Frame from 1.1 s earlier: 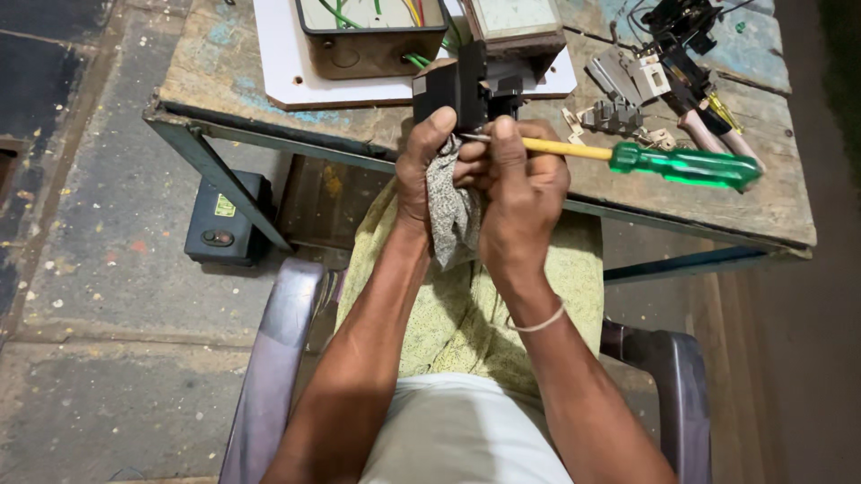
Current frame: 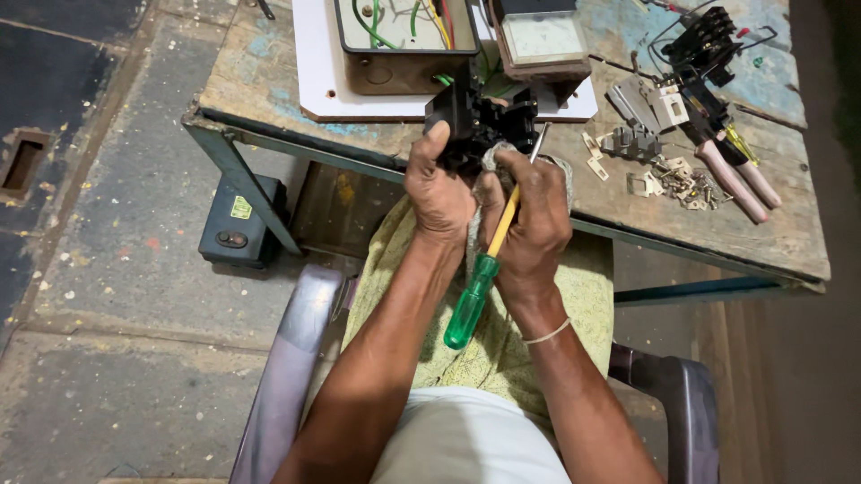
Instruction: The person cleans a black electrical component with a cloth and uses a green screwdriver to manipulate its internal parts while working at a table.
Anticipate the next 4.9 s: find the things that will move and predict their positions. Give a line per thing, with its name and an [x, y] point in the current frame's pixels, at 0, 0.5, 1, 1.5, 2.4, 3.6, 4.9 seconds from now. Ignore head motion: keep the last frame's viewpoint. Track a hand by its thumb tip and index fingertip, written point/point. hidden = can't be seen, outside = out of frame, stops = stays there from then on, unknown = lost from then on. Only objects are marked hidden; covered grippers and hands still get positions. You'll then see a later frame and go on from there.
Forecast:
black electrical contactor housing: [479, 121] [501, 139] [531, 150] [532, 149] [529, 163] [522, 162] [521, 158]
green-handled screwdriver with yellow shaft: [492, 253] [586, 245] [686, 221] [599, 250] [578, 228] [685, 128] [588, 186]
grey speckled cleaning cloth: [487, 188] [510, 226] [594, 157] [539, 207] [530, 231] [544, 201] [523, 237]
left hand: [437, 132]/[474, 111] [462, 165]/[497, 99] [534, 213]/[515, 104] [513, 196]/[518, 100] [513, 199]/[533, 125] [505, 195]/[520, 104] [515, 189]/[523, 115]
right hand: [487, 179]/[503, 161] [561, 141]/[573, 135] [647, 99]/[667, 98] [560, 151]/[562, 142] [554, 130]/[570, 128] [562, 103]/[574, 96] [557, 101]/[572, 96]

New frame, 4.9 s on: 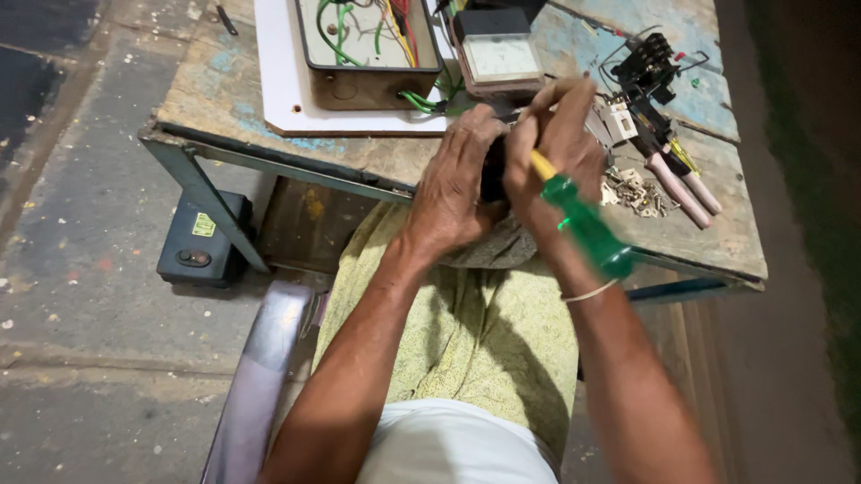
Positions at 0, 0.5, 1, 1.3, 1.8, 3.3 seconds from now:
green-handled screwdriver with yellow shaft: [562, 195] [654, 149] [649, 143] [645, 191] [655, 142] [667, 156]
grey speckled cleaning cloth: [500, 245] [525, 214] [519, 219] [518, 218] [519, 212] [529, 213]
left hand: [492, 197]/[500, 126] [494, 203]/[514, 122] [494, 199]/[509, 129] [493, 200]/[497, 119] [497, 203]/[515, 125] [497, 203]/[514, 115]
right hand: [533, 113]/[546, 108] [564, 105]/[562, 114] [552, 112]/[566, 111] [554, 121]/[567, 112] [561, 109]/[564, 112] [558, 131]/[569, 127]

